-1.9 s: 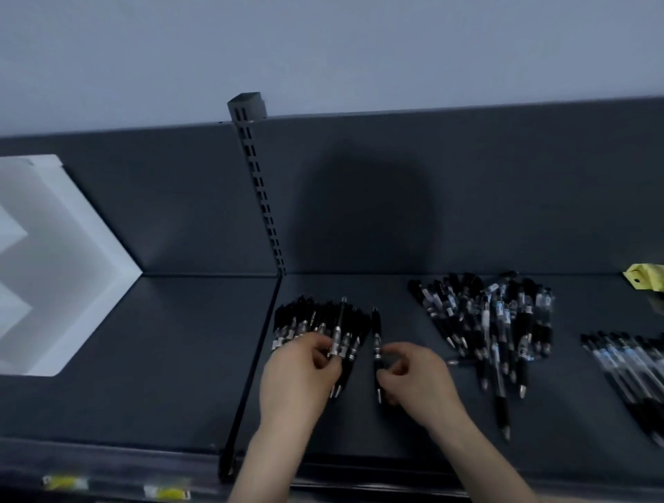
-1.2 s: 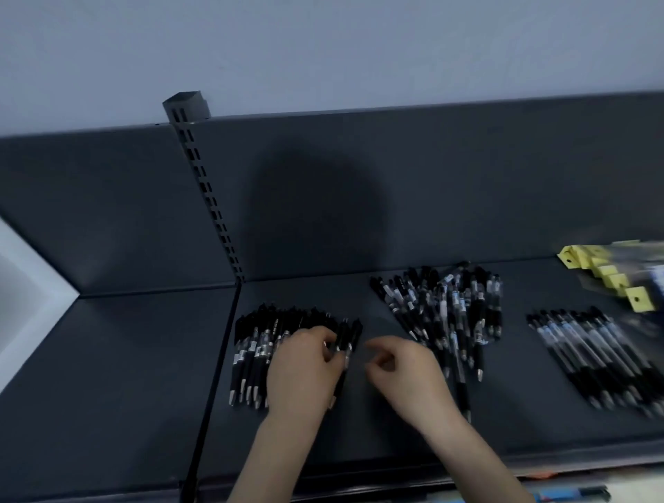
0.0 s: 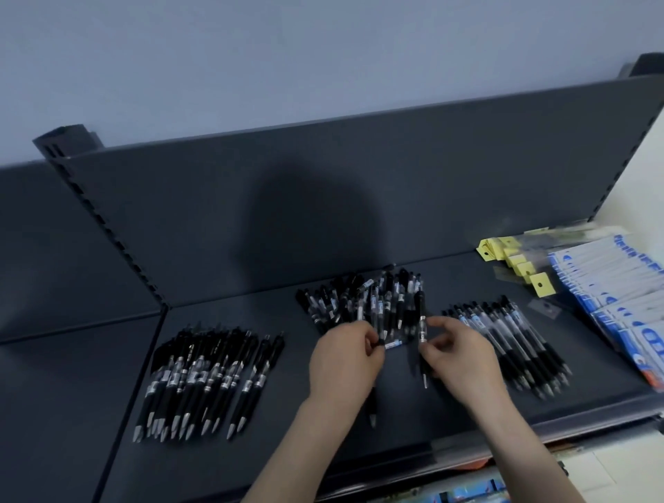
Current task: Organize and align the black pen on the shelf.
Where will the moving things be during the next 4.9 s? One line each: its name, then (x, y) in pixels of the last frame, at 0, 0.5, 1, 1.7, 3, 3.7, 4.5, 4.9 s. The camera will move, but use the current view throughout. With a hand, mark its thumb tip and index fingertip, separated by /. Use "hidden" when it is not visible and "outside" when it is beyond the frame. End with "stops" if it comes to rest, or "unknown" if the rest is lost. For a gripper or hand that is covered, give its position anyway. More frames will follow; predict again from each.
black pen with silver band: (422, 336) (452, 338) (449, 338) (279, 386) hidden hidden hidden hidden
black pen with silver band: hidden hidden (405, 287) (220, 376) hidden hidden hidden hidden
clear pen with black grip: hidden hidden hidden (415, 310) (418, 310) (438, 294) (460, 276) (544, 343)
clear pen with black grip: hidden hidden hidden hidden hidden (417, 284) (407, 325) (477, 349)
left hand: (379, 341)/(380, 336) (398, 300)/(396, 300) (403, 293)/(393, 304) (218, 388)/(218, 392) (377, 301)/(383, 297) (417, 288)/(412, 286) (407, 326)/(408, 309) (484, 346)/(472, 323)
right hand: (422, 343)/(424, 321) (452, 349)/(450, 322) (448, 349)/(446, 322) (279, 392)/(279, 368) (437, 298)/(429, 294) (443, 295)/(448, 302) (460, 278)/(457, 278) (534, 343)/(532, 333)

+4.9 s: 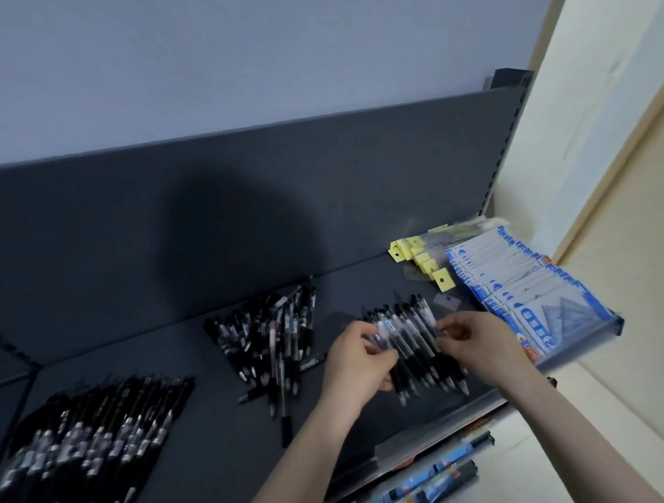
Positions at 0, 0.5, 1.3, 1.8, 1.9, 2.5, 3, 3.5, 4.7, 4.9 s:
clear pen with black grip: (386, 355) (399, 347) hidden hidden hidden hidden hidden hidden hidden hidden
clear pen with black grip: (283, 402) (283, 402) (286, 403) (276, 391) (273, 383) (288, 392) (393, 353) (409, 347) hidden hidden
clear pen with black grip: hidden hidden hidden (298, 347) (296, 346) (330, 368) (433, 342) (429, 338) hidden hidden
left hand: (391, 351)/(381, 329) (407, 344)/(396, 324) (293, 413)/(276, 416) (274, 429)/(268, 417) (269, 433)/(264, 418) (291, 416)/(293, 398) (390, 362)/(387, 336) (404, 345)/(400, 320) (252, 352)/(253, 347) (253, 354)/(254, 348)
right hand: (435, 340)/(434, 330) (426, 333)/(424, 318) (319, 360)/(310, 357) (298, 351)/(296, 336) (297, 351)/(297, 333) (334, 376)/(326, 351) (436, 354)/(423, 328) (432, 334)/(423, 318) (316, 288)/(297, 291) (312, 282)/(295, 283)

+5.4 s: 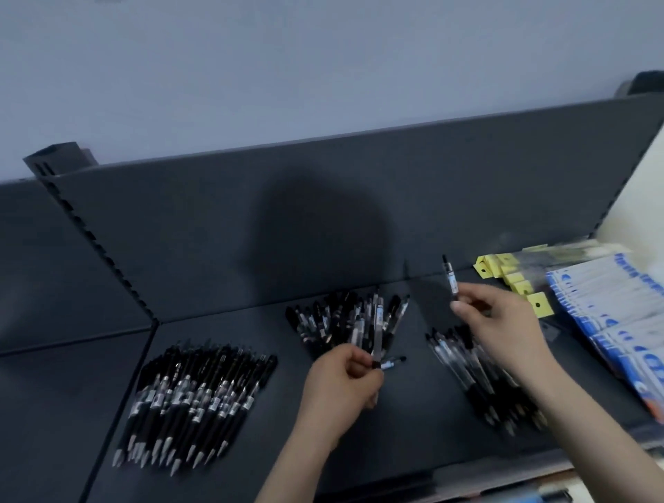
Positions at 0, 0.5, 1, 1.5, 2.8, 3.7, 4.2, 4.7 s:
clear pen with black grip: (378, 342) (481, 374) (494, 376) hidden hidden hidden hidden hidden
clear pen with black grip: (456, 298) (523, 360) (519, 367) hidden hidden hidden hidden hidden
clear pen with black grip: hidden (356, 362) (356, 362) (361, 350) (324, 362) (469, 370) (476, 370) hidden
clear pen with black grip: hidden hidden hidden hidden (367, 337) (532, 363) (543, 365) hidden
left hand: (376, 374)/(374, 368) (488, 394)/(479, 387) (510, 388)/(501, 374) (364, 360)/(361, 344) (322, 362)/(326, 366) (475, 374)/(466, 358) (484, 364)/(472, 352) (405, 355)/(398, 341)
right hand: (454, 304)/(449, 289) (514, 363)/(519, 341) (512, 355)/(512, 333) (443, 355)/(438, 336) (360, 361)/(361, 345) (546, 387)/(536, 364) (539, 372)/(537, 353) (474, 364)/(465, 344)

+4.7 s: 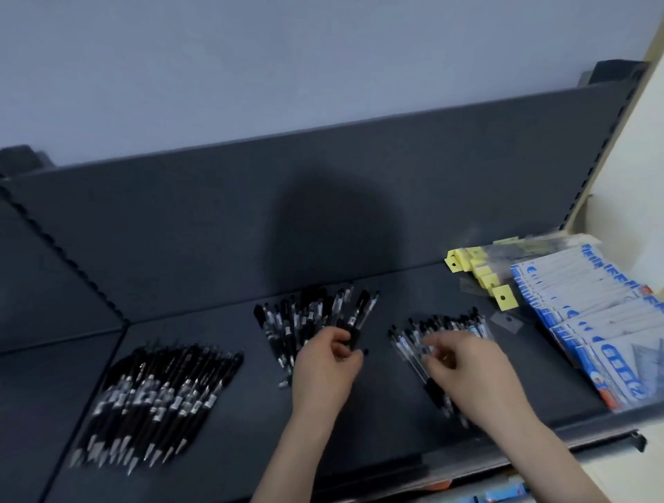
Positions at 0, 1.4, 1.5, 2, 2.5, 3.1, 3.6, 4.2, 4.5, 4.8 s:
clear pen with black grip: hidden (357, 333) (361, 341) (420, 367) (487, 356) hidden hidden hidden hidden hidden
clear pen with black grip: hidden (311, 321) (316, 322) (386, 346) (456, 355) hidden hidden hidden hidden hidden
clear pen with black grip: (321, 369) (321, 369) (321, 369) (321, 369) (321, 369) (322, 362) (324, 356) (249, 349) (264, 353) (337, 361)
clear pen with black grip: hidden hidden hidden hidden hidden hidden hidden (322, 317) (324, 323) (387, 346)
left hand: (360, 349)/(354, 335) (313, 322)/(311, 322) (317, 329)/(308, 330) (388, 354)/(382, 358) (456, 358)/(453, 364) (353, 351)/(352, 344) (323, 354)/(328, 352) (241, 335)/(242, 337) (256, 335)/(256, 340) (330, 341)/(332, 348)
right hand: (424, 356)/(417, 337) (357, 337)/(355, 324) (360, 346)/(356, 331) (421, 390)/(415, 351) (491, 354)/(485, 344) (461, 346)/(451, 328) (377, 327)/(368, 316) (333, 332)/(327, 320) (333, 337)/(323, 311) (398, 375)/(384, 339)

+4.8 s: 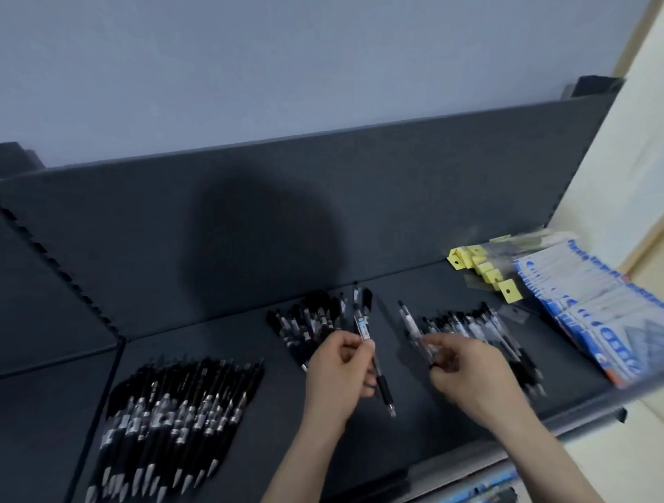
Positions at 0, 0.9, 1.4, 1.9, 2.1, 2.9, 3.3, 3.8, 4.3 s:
clear pen with black grip: (375, 362) (457, 356) hidden hidden hidden hidden hidden hidden hidden
clear pen with black grip: (422, 344) (515, 348) hidden hidden hidden hidden hidden hidden hidden
black pen with silver band: hidden (369, 321) (369, 321) (369, 321) (369, 321) (376, 327) (388, 348) (340, 372) (221, 420)
black pen with silver band: hidden hidden hidden hidden hidden hidden (335, 326) (295, 356) (125, 434)
left hand: (368, 343)/(370, 350) (459, 338)/(448, 332) (381, 355)/(379, 352) (338, 368)/(338, 363) (341, 367)/(340, 363) (316, 339)/(318, 332) (341, 329)/(327, 327) (298, 372)/(292, 380) (132, 449)/(117, 463)
right hand: (437, 372)/(418, 338) (516, 354)/(503, 336) (402, 342)/(391, 326) (423, 353)/(420, 356) (424, 351)/(411, 341) (378, 330)/(381, 330) (393, 356)/(387, 345) (344, 378)/(334, 361) (223, 419)/(221, 405)

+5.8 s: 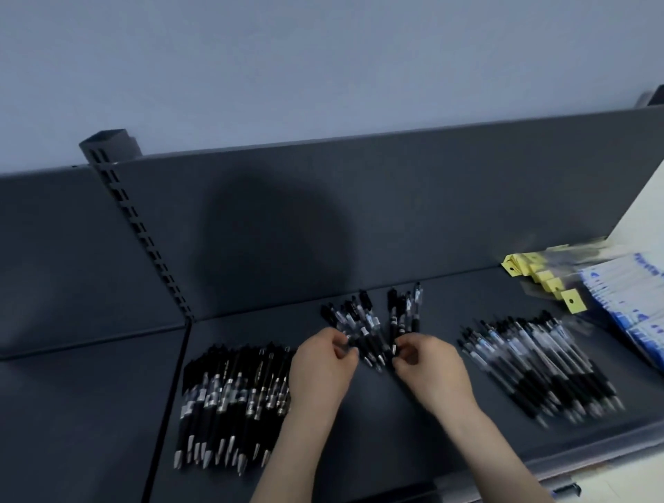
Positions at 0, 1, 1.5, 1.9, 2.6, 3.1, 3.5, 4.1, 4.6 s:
clear pen with black grip: hidden (414, 333) (497, 364) (503, 368) hidden hidden hidden hidden hidden
clear pen with black grip: hidden (440, 342) (543, 365) (547, 366) hidden hidden hidden hidden hidden
clear pen with black grip: hidden hidden (429, 310) (429, 310) (429, 310) (426, 313) (458, 338) (567, 358) (577, 353)
clear pen with black grip: hidden hidden hidden hidden hidden (404, 321) (408, 313) (500, 357) (520, 355)
left hand: (353, 341)/(345, 335) (412, 351)/(415, 351) (508, 380)/(502, 387) (519, 379)/(507, 387) (405, 340)/(401, 339) (391, 341)/(389, 338) (405, 319)/(400, 320) (506, 360)/(499, 371) (533, 363)/(520, 375)
right hand: (397, 358)/(391, 340) (450, 357)/(438, 336) (558, 380)/(540, 358) (558, 374)/(544, 354) (439, 324)/(433, 321) (422, 326)/(424, 323) (454, 356)/(453, 356) (572, 381)/(549, 351) (583, 368)/(562, 348)

